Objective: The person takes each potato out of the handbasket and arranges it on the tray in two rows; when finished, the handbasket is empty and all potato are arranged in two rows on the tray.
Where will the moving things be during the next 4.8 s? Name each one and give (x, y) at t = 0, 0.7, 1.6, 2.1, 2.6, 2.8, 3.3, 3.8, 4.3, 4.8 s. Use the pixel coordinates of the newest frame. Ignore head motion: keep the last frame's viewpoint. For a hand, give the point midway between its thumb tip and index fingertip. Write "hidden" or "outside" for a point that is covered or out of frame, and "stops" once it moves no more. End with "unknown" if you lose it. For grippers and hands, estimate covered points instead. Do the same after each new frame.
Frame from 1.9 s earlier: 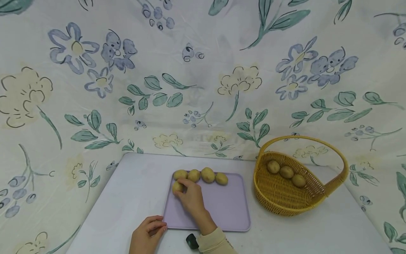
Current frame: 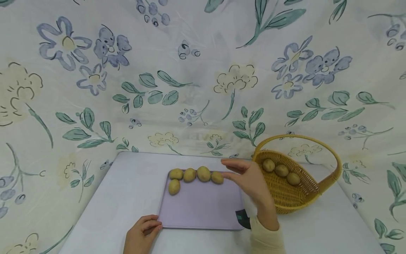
yellow potato: (294, 179) (294, 179) (294, 179) (294, 180) (289, 182) (279, 193) (279, 193) (279, 193) (280, 198) (281, 198)
right hand: (218, 169) (262, 168) (278, 164) (281, 168) (281, 170) (280, 171) (271, 179) (268, 186) (268, 192) (268, 193)

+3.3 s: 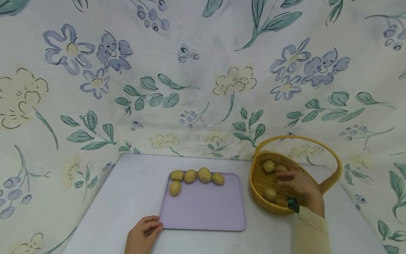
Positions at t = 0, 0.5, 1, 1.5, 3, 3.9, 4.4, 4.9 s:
yellow potato: (270, 195) (270, 195) (276, 197) (277, 197) (270, 187) (263, 180) (250, 184) (232, 187)
right hand: (272, 180) (268, 187) (269, 193) (269, 194) (265, 184) (260, 179) (245, 182) (227, 185)

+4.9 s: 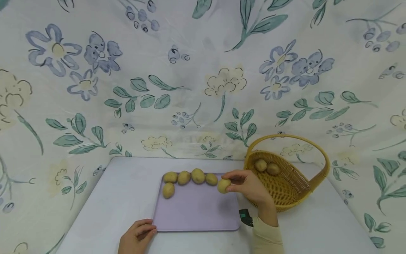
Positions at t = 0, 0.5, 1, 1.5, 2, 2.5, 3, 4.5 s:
yellow potato: (224, 186) (204, 186) (191, 184) (184, 186) (183, 188) stops
right hand: (220, 184) (200, 185) (186, 182) (180, 184) (178, 185) (178, 186) (177, 186) (229, 175)

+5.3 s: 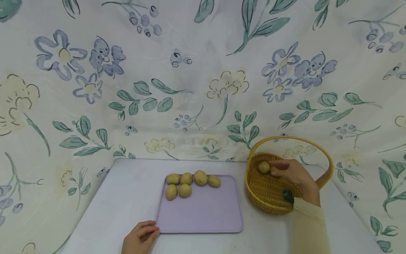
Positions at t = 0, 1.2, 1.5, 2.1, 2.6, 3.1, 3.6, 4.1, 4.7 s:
yellow potato: (276, 171) (275, 173) (276, 173) (275, 172) (276, 173) (276, 168) (278, 167) (274, 169) (254, 170)
right hand: (266, 167) (268, 171) (269, 172) (268, 170) (269, 170) (271, 164) (279, 165) (273, 168) (252, 169)

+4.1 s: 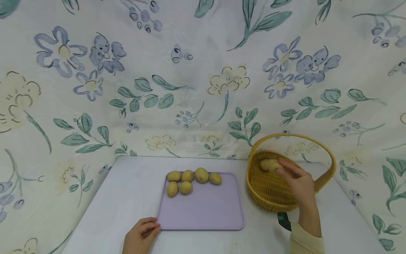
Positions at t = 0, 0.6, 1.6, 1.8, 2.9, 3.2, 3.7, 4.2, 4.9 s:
yellow potato: (275, 166) (255, 167) (211, 172) (206, 174) (200, 184) (200, 185) stops
right hand: (274, 164) (253, 165) (209, 170) (204, 172) (196, 182) (195, 183) (194, 186) stops

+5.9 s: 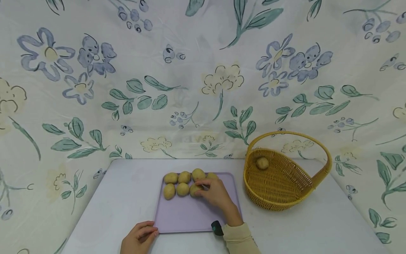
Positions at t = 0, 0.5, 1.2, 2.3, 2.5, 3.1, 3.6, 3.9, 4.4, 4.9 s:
yellow potato: (263, 163) (263, 163) (263, 163) (263, 163) (262, 163) (261, 166) (266, 164) (266, 168) (256, 178) (256, 171)
right hand: (190, 189) (191, 188) (205, 183) (259, 158) (258, 157) (259, 165) (264, 164) (262, 165) (260, 166) (257, 169)

